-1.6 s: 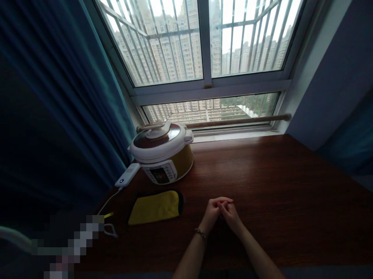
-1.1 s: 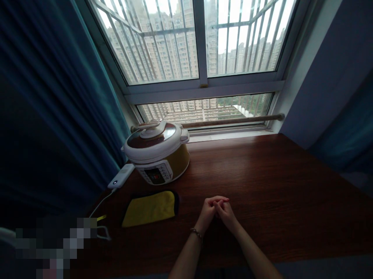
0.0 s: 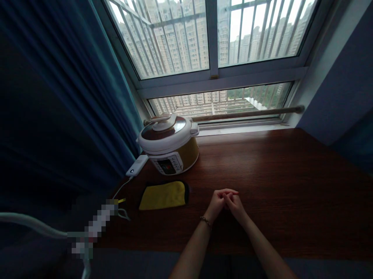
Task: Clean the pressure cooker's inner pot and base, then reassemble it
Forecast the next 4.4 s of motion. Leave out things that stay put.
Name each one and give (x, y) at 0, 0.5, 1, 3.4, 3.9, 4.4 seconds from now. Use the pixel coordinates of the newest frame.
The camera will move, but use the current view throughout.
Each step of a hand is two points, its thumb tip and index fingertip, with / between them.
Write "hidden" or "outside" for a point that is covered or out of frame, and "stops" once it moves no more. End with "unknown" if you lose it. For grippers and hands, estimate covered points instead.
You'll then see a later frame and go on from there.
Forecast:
yellow cloth with black edging: (164, 195) (164, 195) (163, 197) (241, 225) stops
white and gold pressure cooker base: (174, 156) (174, 156) (174, 156) (173, 159) (197, 159) (223, 160)
round pressure cooker lid: (166, 130) (166, 130) (166, 130) (166, 130) (194, 129) (225, 127)
left hand: (232, 193)/(237, 192) (232, 193)/(237, 193) (185, 191)/(184, 184) unknown
right hand: (224, 195)/(226, 207) (223, 195)/(226, 208) (226, 194)/(221, 205) (192, 126)/(194, 131) unknown

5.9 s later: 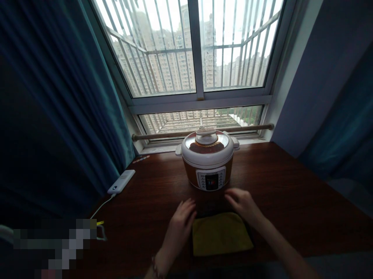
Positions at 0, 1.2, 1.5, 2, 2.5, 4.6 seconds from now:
round pressure cooker lid: (207, 145) (209, 146) (208, 145) (208, 144) (208, 144) (147, 217)
left hand: (195, 214)/(200, 205) (208, 134)/(206, 132) (219, 131)/(212, 130) (215, 132)/(214, 131) (217, 136)/(212, 131) (110, 234)/(115, 230)
right hand: (227, 196)/(224, 195) (240, 140)/(237, 135) (234, 135)/(236, 134) (238, 133)/(237, 134) (239, 131)/(236, 134) (182, 214)/(180, 209)

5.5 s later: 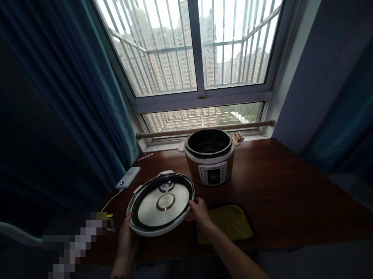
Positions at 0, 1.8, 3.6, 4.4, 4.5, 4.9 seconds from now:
yellow cloth with black edging: (227, 223) (252, 133) (316, 189) (274, 233) stops
black inner pot: (209, 143) (209, 143) (247, 168) (227, 218) stops
right hand: (189, 201)/(190, 200) (251, 124)/(249, 124) (283, 142)/(277, 141) (253, 199)/(250, 193) (252, 199)/(249, 193) (250, 197)/(248, 193)

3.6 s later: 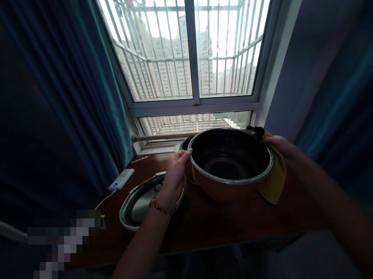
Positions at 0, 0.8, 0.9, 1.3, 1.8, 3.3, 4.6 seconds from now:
yellow cloth with black edging: (275, 174) (253, 216) (253, 216) (252, 216) (251, 187) (244, 206) hidden
black inner pot: (230, 162) (215, 210) stops
left hand: (194, 150)/(191, 159) (189, 213)/(185, 221) stops
right hand: (259, 143)/(255, 142) (239, 193)/(237, 189) (238, 194)/(236, 189) (236, 192)/(235, 189) (250, 187)/(250, 184) (237, 237)/(234, 240) unknown

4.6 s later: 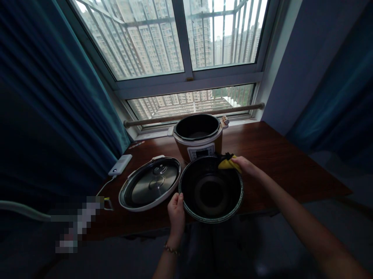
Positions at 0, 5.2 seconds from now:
left hand: (182, 193)/(180, 204) (218, 228)/(213, 224)

